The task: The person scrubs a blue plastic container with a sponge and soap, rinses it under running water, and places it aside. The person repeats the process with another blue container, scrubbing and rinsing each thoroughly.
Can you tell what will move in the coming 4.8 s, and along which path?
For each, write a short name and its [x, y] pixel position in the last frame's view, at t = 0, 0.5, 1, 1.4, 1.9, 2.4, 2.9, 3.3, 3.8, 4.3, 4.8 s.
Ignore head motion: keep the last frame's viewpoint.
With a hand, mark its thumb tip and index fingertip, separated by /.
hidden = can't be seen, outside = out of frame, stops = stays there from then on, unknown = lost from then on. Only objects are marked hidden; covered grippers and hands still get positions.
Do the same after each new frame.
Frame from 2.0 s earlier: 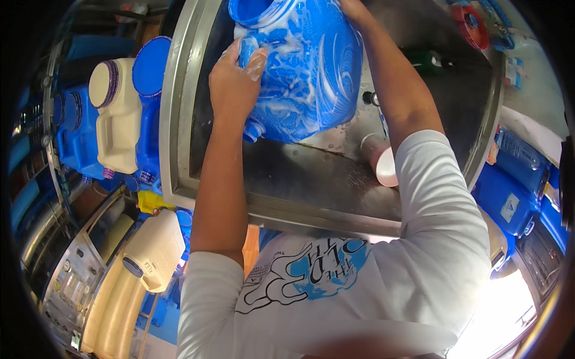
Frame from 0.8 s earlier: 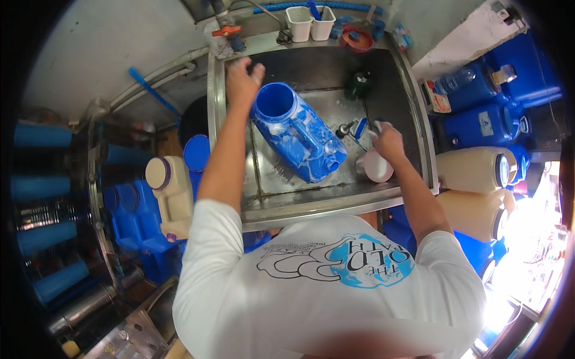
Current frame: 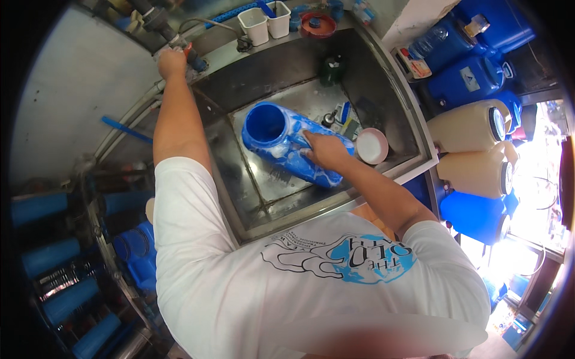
blue plastic water container: [296, 144] [311, 133] [317, 128] [307, 117] [296, 117] [304, 121] [301, 121] [305, 126] stops
left hand: [189, 45]/[175, 53] [224, 43]/[197, 54] [312, 71]/[289, 67] [301, 73]/[292, 63] [279, 66]/[274, 62] [287, 80]/[266, 74] [270, 68]/[268, 68] [272, 69]/[272, 67] [273, 71]/[271, 69] [267, 76]/[270, 73] [283, 82]/[273, 73]
right hand: [307, 152]/[305, 132] [324, 133]/[327, 114] [312, 122]/[314, 104] [305, 111]/[308, 102] [303, 113]/[306, 100] [271, 83]/[274, 80] [281, 85]/[279, 72] [278, 79]/[282, 64] [281, 79]/[289, 66] [278, 83]/[278, 70] [277, 87]/[277, 74]

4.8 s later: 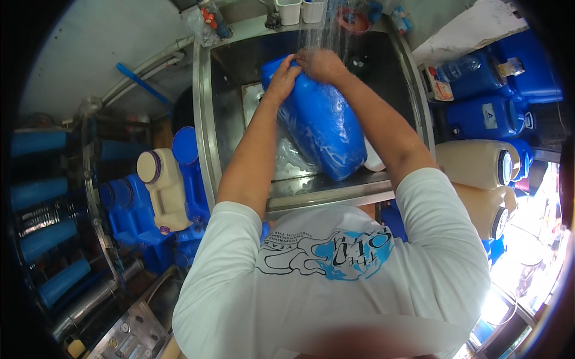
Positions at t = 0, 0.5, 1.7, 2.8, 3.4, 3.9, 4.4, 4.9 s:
blue plastic water container: [316, 118] [318, 121] [328, 95] [316, 65] [315, 66] [323, 59] [320, 59] [305, 60]
left hand: [302, 66]/[294, 55] [317, 89]/[288, 52] [240, 61]/[251, 68] [317, 24]/outside [321, 23]/outside [320, 22]/outside [294, 28]/outside [251, 31]/outside
right hand: [294, 69]/[298, 57] [293, 66]/[296, 54] [389, 109]/[389, 104] [320, 117]/[318, 117] [323, 115]/[320, 114] [326, 114]/[324, 112] [328, 110]/[332, 103] [330, 108]/[333, 102]

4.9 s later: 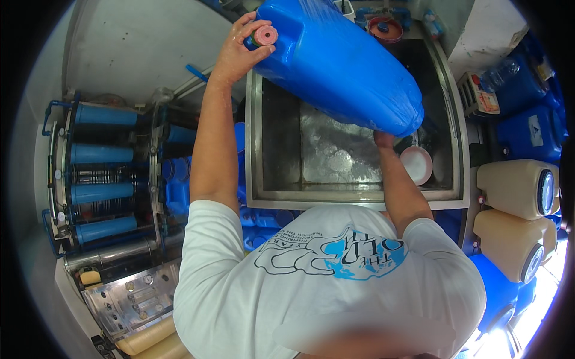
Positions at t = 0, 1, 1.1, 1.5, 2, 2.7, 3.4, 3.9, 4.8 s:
blue plastic water container: [337, 70] [333, 74] [328, 76] [327, 73] [356, 68] [337, 87] [347, 69] [342, 74] [336, 80]
left hand: [273, 49]/[269, 23] [312, 15]/outside [312, 15]/outside [307, 5]/outside [366, 7]/outside [323, 53]/[297, 21] [329, 7]/outside [311, 6]/outside [306, 16]/outside
right hand: [374, 118]/[378, 112] [355, 123]/[351, 126] [352, 123]/[347, 128] [352, 120]/[348, 125] [365, 123]/[360, 126] [373, 125]/[368, 128] [370, 123]/[367, 125] [369, 120]/[366, 124] [368, 126]/[364, 131]

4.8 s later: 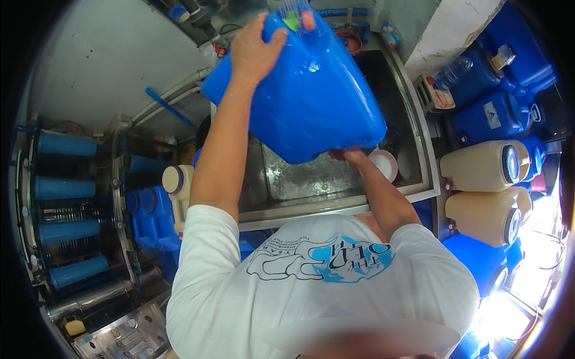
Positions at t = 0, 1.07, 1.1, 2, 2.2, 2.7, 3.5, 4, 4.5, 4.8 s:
blue plastic water container: [305, 94] [309, 93] [307, 93] [308, 102] [309, 92] [302, 93] [301, 94] [324, 112] [321, 135] [322, 135]
left hand: [286, 31]/[268, 14] [293, 36]/[274, 15] [290, 34]/[270, 14] [296, 58]/[276, 32] [303, 40]/[284, 15] [284, 47]/[260, 20] [295, 40]/[274, 11] [280, 48]/[272, 59] [337, 99]/[325, 80] [330, 91]/[323, 79]
right hand: [333, 137]/[330, 142] [340, 136]/[336, 142] [339, 134]/[335, 140] [339, 144]/[337, 148] [338, 136]/[334, 139] [334, 134]/[332, 139] [327, 134]/[325, 139] [372, 155]/[375, 145] [318, 130]/[330, 122] [320, 127]/[333, 116]

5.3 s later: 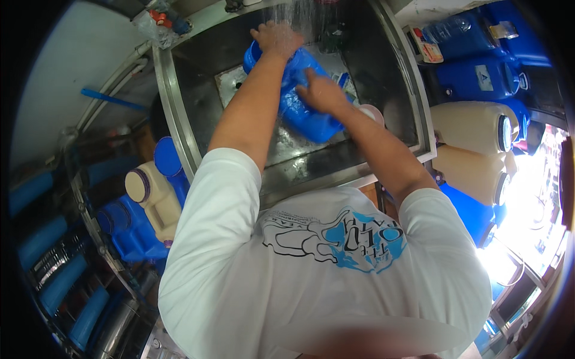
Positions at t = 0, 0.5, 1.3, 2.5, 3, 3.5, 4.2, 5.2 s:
blue plastic water container: [298, 92] [309, 83] [309, 95] [308, 95] [293, 72] [294, 53] [277, 61] [268, 81]
left hand: [302, 38]/[290, 27] [297, 33]/[272, 19] [269, 29]/[276, 30] [285, 37]/[279, 30] [228, 88]/[232, 93] [224, 89]/[238, 89] [218, 102]/[218, 106] [206, 97]/[204, 96]
right hand: [299, 89]/[309, 74] [310, 65]/[317, 52] [283, 50]/[281, 35] [275, 35]/[281, 33] [358, 13]/[344, 12] outside [337, 2]/outside [288, 66]/[279, 59]

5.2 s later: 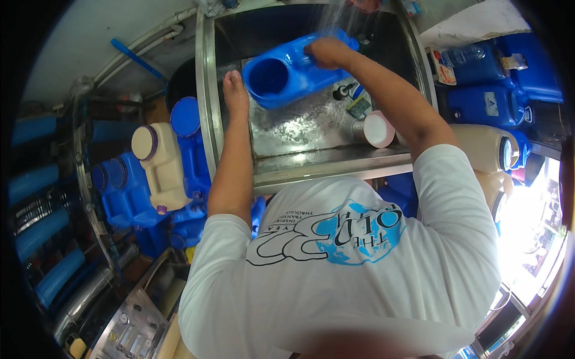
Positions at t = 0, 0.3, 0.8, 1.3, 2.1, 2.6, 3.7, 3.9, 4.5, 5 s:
blue plastic water container: [296, 69] [311, 64] [322, 66] [315, 74] [320, 72] [340, 88] [332, 93] [338, 93] [330, 84] [327, 85]
left hand: [236, 72]/[231, 72] [281, 74]/[280, 74] [256, 81]/[251, 79] [248, 84]/[242, 80] [282, 39]/[273, 29] [338, 34]/[343, 30] [267, 32]/[271, 44] [282, 29]/[286, 43] [338, 35]/[333, 30] [316, 38]/[322, 39]
right hand: [317, 59]/[310, 52] [317, 44]/[325, 32] [362, 28]/[359, 29] [335, 56]/[339, 51] [319, 66]/[331, 51] [332, 72]/[341, 55] [375, 115]/[374, 77] [375, 108]/[377, 74] [321, 66]/[330, 54] [319, 75]/[326, 58]

